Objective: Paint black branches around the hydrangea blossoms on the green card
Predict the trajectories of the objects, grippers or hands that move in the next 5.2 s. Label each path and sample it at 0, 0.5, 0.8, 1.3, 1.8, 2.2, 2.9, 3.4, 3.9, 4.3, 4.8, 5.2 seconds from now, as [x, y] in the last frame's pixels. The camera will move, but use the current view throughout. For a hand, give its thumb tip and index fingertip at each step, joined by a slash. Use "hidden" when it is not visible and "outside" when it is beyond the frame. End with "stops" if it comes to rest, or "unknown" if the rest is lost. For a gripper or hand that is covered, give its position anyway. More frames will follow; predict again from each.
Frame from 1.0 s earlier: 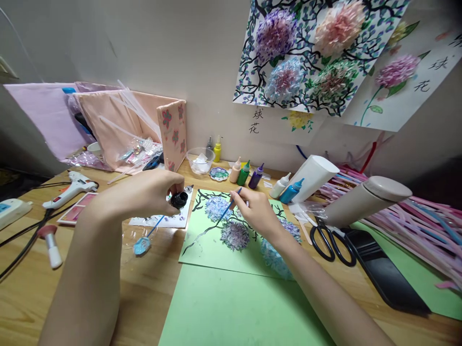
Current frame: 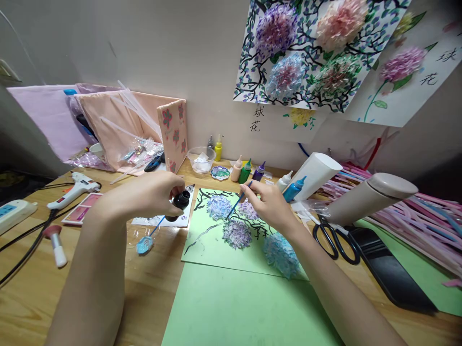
blue paintbrush: [237, 204] [262, 194] [243, 216] [228, 219] [237, 214] [245, 209] [233, 204] [227, 210] [228, 207] [228, 209] [229, 208] [231, 207]
black paint bottle: [180, 201] [195, 209] [198, 213] [199, 215] [199, 214] [198, 212] [181, 203] stops
left hand: [175, 209]/[174, 204] [187, 219]/[193, 210] [188, 220]/[197, 212] [192, 218]/[200, 213] [190, 217]/[200, 213] [189, 218]/[199, 212] [176, 211]/[181, 203] stops
right hand: [242, 187]/[243, 199] [285, 188]/[265, 196] [253, 214]/[241, 218] [238, 221]/[226, 226] [248, 215]/[233, 218] [257, 210]/[241, 213] [239, 193]/[237, 207] [229, 196]/[230, 209] [230, 196]/[230, 208] [228, 196]/[230, 209] [230, 196]/[232, 207] [232, 195]/[233, 207]

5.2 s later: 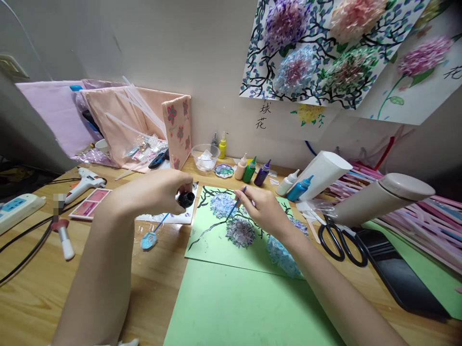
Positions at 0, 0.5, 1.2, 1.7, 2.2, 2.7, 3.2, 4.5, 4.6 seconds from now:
blue paintbrush: [235, 205] [238, 203] [240, 201] [241, 200] [225, 211] [207, 230] [203, 236] [206, 230] [207, 228]
black paint bottle: [186, 199] [186, 199] [185, 199] [184, 201] [173, 208] stops
left hand: [179, 205]/[182, 200] [180, 205]/[184, 200] [179, 205]/[183, 199] [180, 208]/[179, 202] [170, 217]/[171, 207] stops
right hand: [236, 192]/[238, 204] [238, 190]/[241, 202] [240, 189]/[244, 201] [242, 189]/[246, 201] [233, 204]/[227, 213] [217, 220]/[212, 232] [211, 223]/[208, 236] [215, 217]/[211, 230] [216, 216]/[214, 229]

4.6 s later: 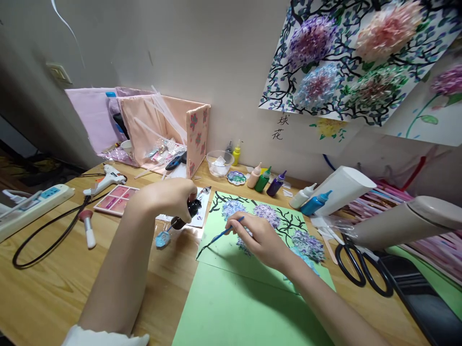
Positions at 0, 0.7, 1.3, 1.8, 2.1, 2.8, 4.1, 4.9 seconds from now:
blue paintbrush: [222, 234] [231, 227] [239, 222] [243, 218] [246, 216] [258, 217] [237, 224] [230, 227]
black paint bottle: [188, 211] [187, 213] [188, 212] [188, 212] [189, 212] [206, 219] [187, 209] [187, 210]
left hand: [186, 219]/[187, 209] [185, 219]/[185, 209] [186, 220]/[186, 209] [186, 219]/[186, 209] [188, 220]/[188, 210] [202, 228]/[206, 219] [185, 216]/[185, 206] [185, 216]/[187, 208]
right hand: [233, 223]/[229, 235] [239, 216]/[235, 227] [244, 212]/[242, 224] [248, 210]/[245, 221] [250, 208]/[249, 220] [277, 217]/[259, 218] [246, 213]/[242, 224] [237, 216]/[235, 228]

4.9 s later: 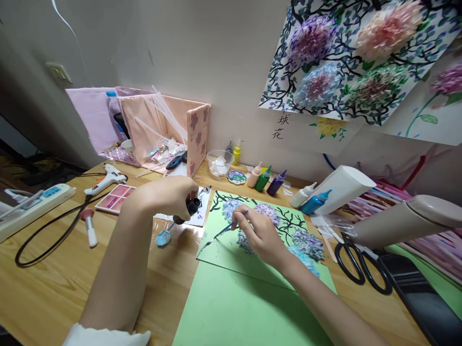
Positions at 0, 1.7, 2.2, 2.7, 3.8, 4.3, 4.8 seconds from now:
blue paintbrush: [231, 226] [344, 222] [365, 235] [365, 239] [274, 219] [264, 215] [271, 212]
black paint bottle: [188, 209] [225, 196] [237, 187] [235, 186] [227, 199] [228, 200] [223, 199]
left hand: [186, 215]/[188, 207] [219, 198]/[226, 194] [231, 188]/[241, 183] [230, 186]/[234, 180] [221, 198]/[228, 197] [221, 200]/[226, 199] [220, 201]/[223, 198]
right hand: [238, 215]/[236, 226] [393, 223]/[361, 234] [439, 269]/[374, 240] [386, 246]/[344, 240] [283, 228]/[269, 226] [269, 222]/[257, 220] [278, 221]/[268, 219]

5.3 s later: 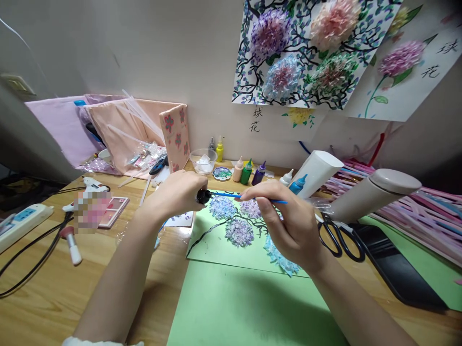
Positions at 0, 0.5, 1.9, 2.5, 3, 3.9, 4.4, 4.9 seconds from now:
blue paintbrush: [245, 197] [224, 207] [223, 210] [223, 205] [247, 200] [237, 206] [235, 206] [216, 212]
black paint bottle: [203, 196] [177, 182] [184, 188] [183, 190] [197, 201] [199, 204] [188, 197] [184, 197]
left hand: [198, 201]/[201, 195] [177, 188]/[175, 184] [184, 195]/[181, 191] [181, 199]/[180, 195] [191, 209]/[195, 202] [194, 212]/[196, 205] [184, 206]/[183, 199] [180, 204]/[179, 199]
right hand: [261, 200]/[245, 202] [227, 203]/[222, 209] [226, 202]/[225, 212] [232, 197]/[226, 204] [264, 196]/[249, 202] [251, 208]/[236, 211] [247, 198]/[239, 208] [223, 206]/[219, 213]

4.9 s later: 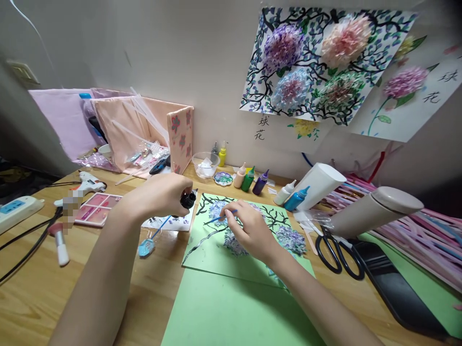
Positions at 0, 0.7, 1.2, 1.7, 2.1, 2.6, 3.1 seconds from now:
blue paintbrush: [219, 218] [221, 220] [227, 215] [223, 219] [228, 217] [266, 213] [241, 221]
black paint bottle: [187, 200] [186, 200] [185, 200] [186, 200] [189, 205] [193, 208] [203, 216]
left hand: [182, 207]/[182, 202] [182, 207]/[181, 201] [182, 208]/[181, 202] [183, 210]/[182, 203] [185, 212]/[187, 205] [187, 217]/[188, 209] [194, 221]/[199, 215]
right hand: [227, 212]/[222, 220] [227, 212]/[223, 221] [233, 208]/[228, 217] [229, 212]/[225, 221] [232, 210]/[229, 220] [285, 204]/[265, 215] [254, 221]/[241, 225]

